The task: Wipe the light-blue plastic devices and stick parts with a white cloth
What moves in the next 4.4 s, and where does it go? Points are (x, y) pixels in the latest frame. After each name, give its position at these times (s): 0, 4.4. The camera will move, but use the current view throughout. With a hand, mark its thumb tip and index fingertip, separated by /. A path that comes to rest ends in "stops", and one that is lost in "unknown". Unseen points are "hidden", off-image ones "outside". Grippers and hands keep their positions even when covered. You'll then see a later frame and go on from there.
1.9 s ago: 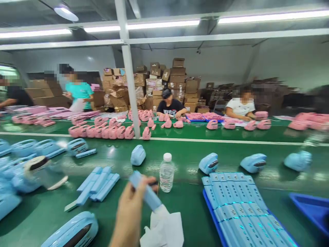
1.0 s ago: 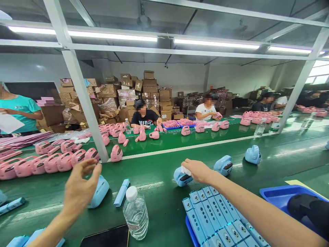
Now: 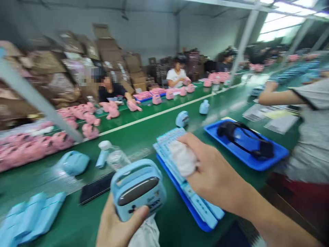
white cloth: (182, 158) (177, 178)
light-blue device with handle: (138, 191) (94, 151)
left hand: (145, 198)/(131, 187) (97, 156)/(91, 154)
right hand: (171, 162)/(170, 158) (187, 179)/(178, 168)

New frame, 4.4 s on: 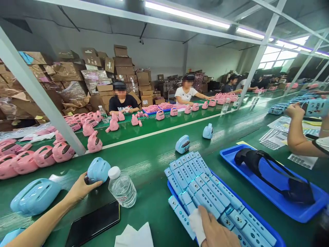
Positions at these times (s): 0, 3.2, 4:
white cloth: (197, 225) (178, 232) outside
light-blue device with handle: (98, 170) (72, 182) (72, 182)
light-blue stick part: (181, 215) (102, 177) (102, 177)
light-blue stick part: hidden (165, 221) outside
left hand: (100, 178)/(94, 174) (59, 180)/(57, 179) (131, 240)/(129, 229)
right hand: (213, 230)/(197, 208) (173, 237)/(174, 242) (156, 242)/outside

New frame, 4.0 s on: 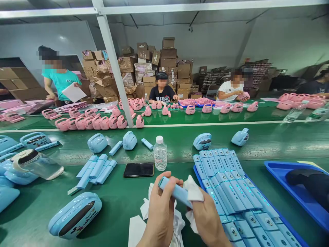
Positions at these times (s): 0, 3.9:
white cloth: (193, 196) (200, 213)
light-blue device with handle: (203, 141) (171, 205)
light-blue stick part: (176, 192) (198, 141)
left hand: (173, 175)/(169, 174) (180, 220)/(165, 193)
right hand: (186, 187)/(179, 196) (189, 205)/(187, 191)

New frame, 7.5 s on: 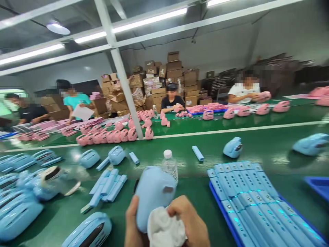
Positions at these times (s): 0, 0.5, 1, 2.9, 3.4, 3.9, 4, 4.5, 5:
white cloth: hidden hidden (204, 185) hidden hidden hidden (218, 216) (221, 213) (210, 214)
light-blue device with handle: (155, 196) (143, 148) (140, 151) stops
light-blue stick part: hidden hidden hidden (181, 238) (189, 237) (203, 240) (208, 240) (203, 231) (203, 225)
left hand: (138, 188)/(152, 186) (147, 147)/(143, 148) (142, 148)/(134, 144) (167, 220)/(192, 227) (182, 235)/(186, 228) unknown

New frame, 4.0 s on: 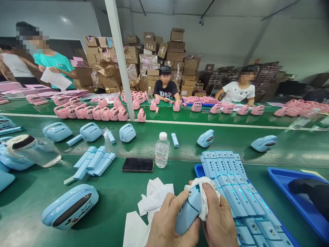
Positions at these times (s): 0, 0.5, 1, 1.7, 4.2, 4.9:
white cloth: (205, 192) (208, 190) (197, 191) hidden (209, 145) (178, 198)
light-blue stick part: (189, 210) (185, 204) (185, 199) (173, 186) (199, 141) (199, 141)
light-blue stick part: hidden hidden hidden hidden (205, 161) (164, 199)
left hand: (195, 214)/(190, 189) (193, 210)/(181, 181) (188, 196)/(178, 176) (181, 183)/(175, 181) (195, 190)/(183, 177) (154, 200)/(155, 172)
right hand: (203, 183)/(190, 183) (206, 180)/(194, 178) (195, 182)/(186, 181) unknown

